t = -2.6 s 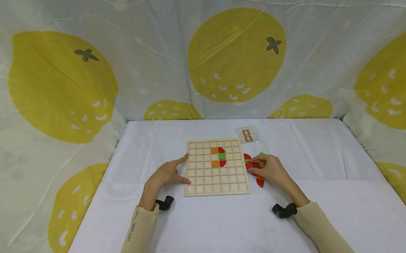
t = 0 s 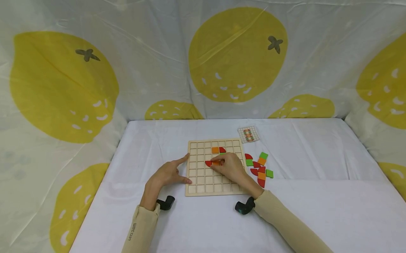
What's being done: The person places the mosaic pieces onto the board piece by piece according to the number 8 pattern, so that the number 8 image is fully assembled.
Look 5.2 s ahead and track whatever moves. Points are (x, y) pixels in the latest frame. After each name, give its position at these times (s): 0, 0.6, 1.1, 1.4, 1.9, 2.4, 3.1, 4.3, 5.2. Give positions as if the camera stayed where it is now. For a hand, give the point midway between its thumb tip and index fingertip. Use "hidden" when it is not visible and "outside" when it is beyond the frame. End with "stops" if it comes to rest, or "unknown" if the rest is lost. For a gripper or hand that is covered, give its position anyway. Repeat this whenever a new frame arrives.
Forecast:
green square tile: (249, 162) (249, 162) (249, 162) (249, 162) (249, 163) (249, 162) (249, 161) (214, 158) (208, 157)
right hand: (204, 164) (207, 163) (233, 158) (244, 159) (246, 164) (246, 164) (246, 162) (209, 159) (203, 157)

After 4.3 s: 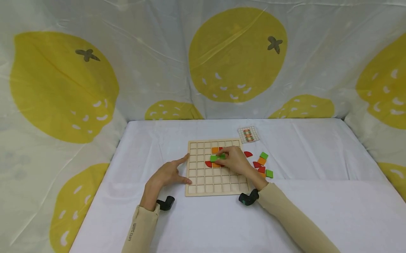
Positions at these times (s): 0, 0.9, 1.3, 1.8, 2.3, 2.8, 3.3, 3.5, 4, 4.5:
red quarter-circle tile: (248, 154) (248, 154) (248, 154) (248, 154) (248, 154) (247, 154) (248, 154) (249, 154) (249, 154) (233, 150)
right hand: (209, 159) (203, 157) (203, 157) (206, 156) (228, 152) (243, 154) (242, 156) (243, 156) (244, 155) (228, 152)

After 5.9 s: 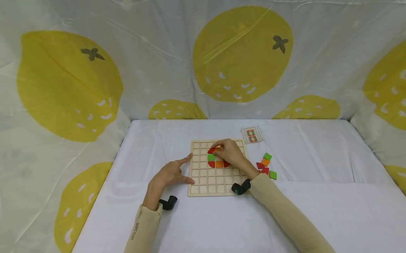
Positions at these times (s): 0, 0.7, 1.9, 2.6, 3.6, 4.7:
red quarter-circle tile: (260, 165) (260, 165) (260, 165) (259, 165) (236, 168) (227, 171)
right hand: (206, 150) (205, 151) (259, 157) (253, 166) (229, 170) (222, 174)

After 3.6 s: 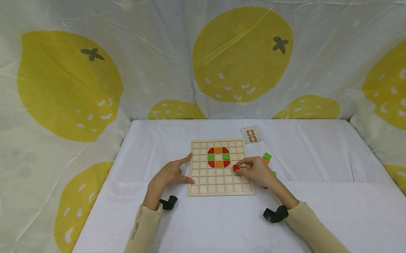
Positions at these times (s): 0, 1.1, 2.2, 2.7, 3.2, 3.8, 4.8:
red quarter-circle tile: (236, 168) (227, 171) stops
green square tile: (267, 156) (267, 156) (267, 156) (267, 156) (267, 156) (264, 155) (232, 180)
right hand: (229, 170) (221, 173) (260, 157) (268, 157) (264, 158) (259, 158) (226, 182)

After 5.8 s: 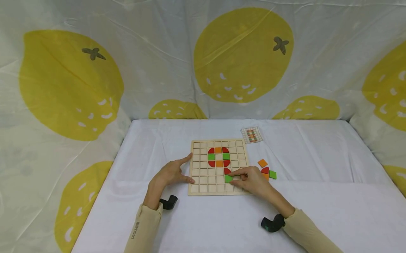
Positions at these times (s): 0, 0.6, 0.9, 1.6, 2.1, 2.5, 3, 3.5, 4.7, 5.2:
orange square tile: (263, 163) (263, 163) (263, 163) (259, 164) (258, 163) (257, 164) (240, 167) (227, 172) (222, 172) (220, 171)
right hand: (223, 180) (238, 168) (256, 162) (256, 166) (255, 166) (254, 165) (236, 168) (222, 173) (217, 172) (215, 172)

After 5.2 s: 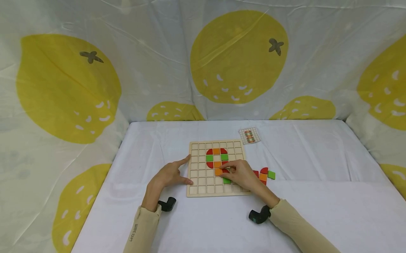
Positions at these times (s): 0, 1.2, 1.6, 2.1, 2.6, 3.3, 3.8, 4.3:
red quarter-circle tile: hidden hidden (255, 173) (255, 171) (255, 170) (252, 166) (236, 167) (215, 170)
right hand: (213, 173) (241, 168) (248, 172) (251, 174) (250, 171) (248, 167) (232, 168) (210, 171)

